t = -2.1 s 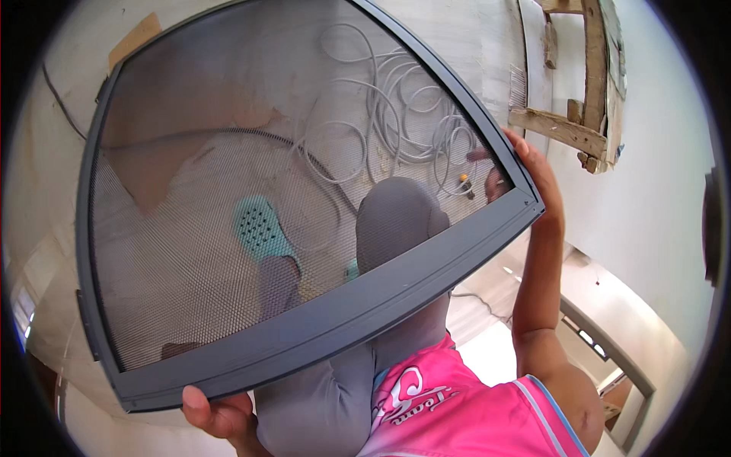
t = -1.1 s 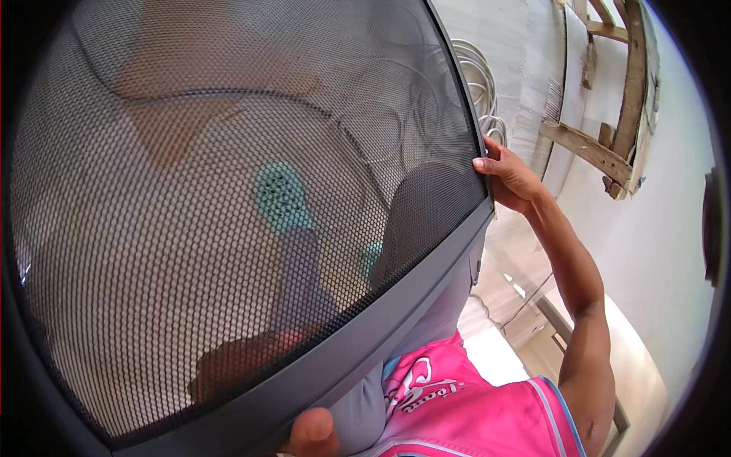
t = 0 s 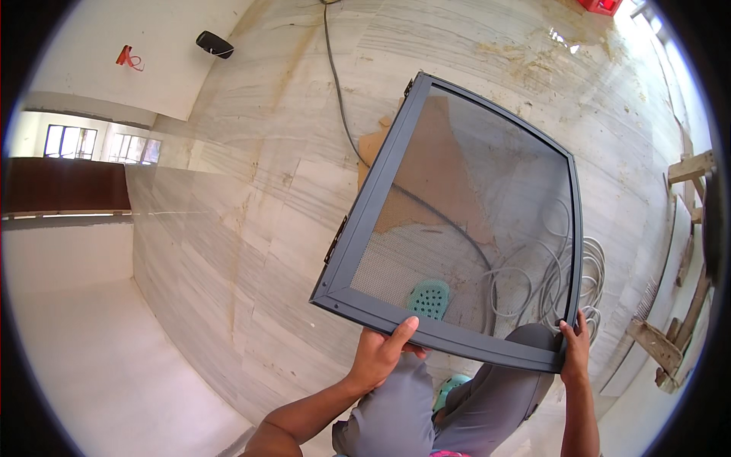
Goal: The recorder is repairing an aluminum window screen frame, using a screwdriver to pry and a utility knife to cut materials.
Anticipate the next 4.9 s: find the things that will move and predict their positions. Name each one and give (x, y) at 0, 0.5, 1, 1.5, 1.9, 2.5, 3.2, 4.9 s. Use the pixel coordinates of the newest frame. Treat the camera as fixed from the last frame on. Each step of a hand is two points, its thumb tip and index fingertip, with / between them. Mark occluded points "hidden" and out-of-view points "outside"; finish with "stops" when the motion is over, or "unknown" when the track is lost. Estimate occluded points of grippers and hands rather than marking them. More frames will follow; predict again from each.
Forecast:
gray aluminum window screen frame: (468, 215) (465, 229) (465, 239) (472, 260) (447, 282) (478, 265) (465, 260) (495, 242)
white rubber spline cord: (562, 280) (562, 280) (562, 280) (562, 280) (562, 280) (562, 280) (550, 298) (586, 236)
left hand: (413, 320)/(420, 325) (398, 316)/(409, 320) (353, 339)/(338, 349) (354, 261)/(356, 254) (345, 264)/(350, 259) (358, 259)/(350, 263) (340, 256)/(348, 264) unknown
right hand: (563, 323)/(573, 305) (556, 323)/(570, 307) (552, 326)/(573, 308) (611, 357)/(622, 311) (622, 360)/(628, 298) (615, 327)/(622, 291) (511, 322)/(514, 319) (630, 333)/(635, 326)

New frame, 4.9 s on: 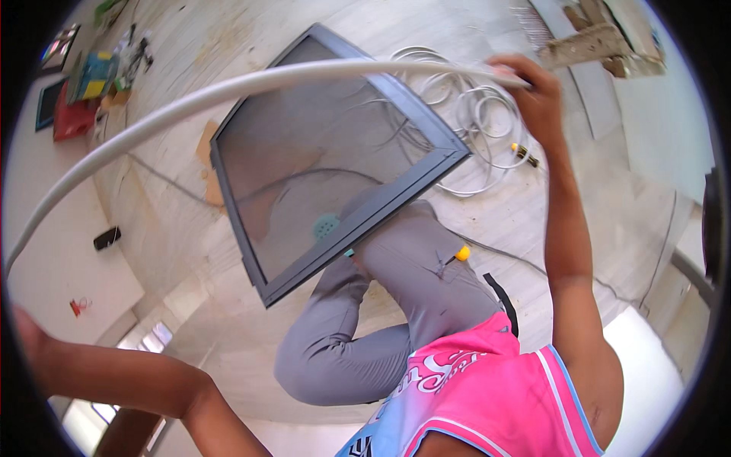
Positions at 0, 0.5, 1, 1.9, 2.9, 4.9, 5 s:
white rubber spline cord: (354, 69) (375, 139) (353, 156) (356, 169) (350, 154) (340, 174) (345, 169)
right hand: (492, 73)/(491, 62) (317, 279)/(273, 222) (295, 226)/(277, 226) (309, 303)/(298, 285) (317, 286)/(293, 269) (373, 206)/(296, 170) (382, 213)/(299, 172)

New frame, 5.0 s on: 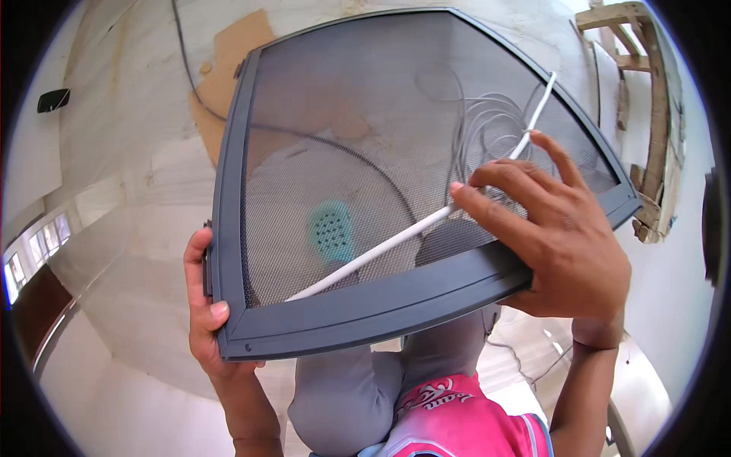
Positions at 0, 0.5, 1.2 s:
gray aluminum window screen frame: (394, 160) (403, 153) (418, 161)
white rubber spline cord: (463, 203) (505, 176) (487, 190)
left hand: (217, 310)/(206, 226) (247, 297)/(233, 232) (265, 290)/(242, 233)
right hand: (503, 282)/(462, 195) (463, 293)/(442, 214) (452, 290)/(434, 223)

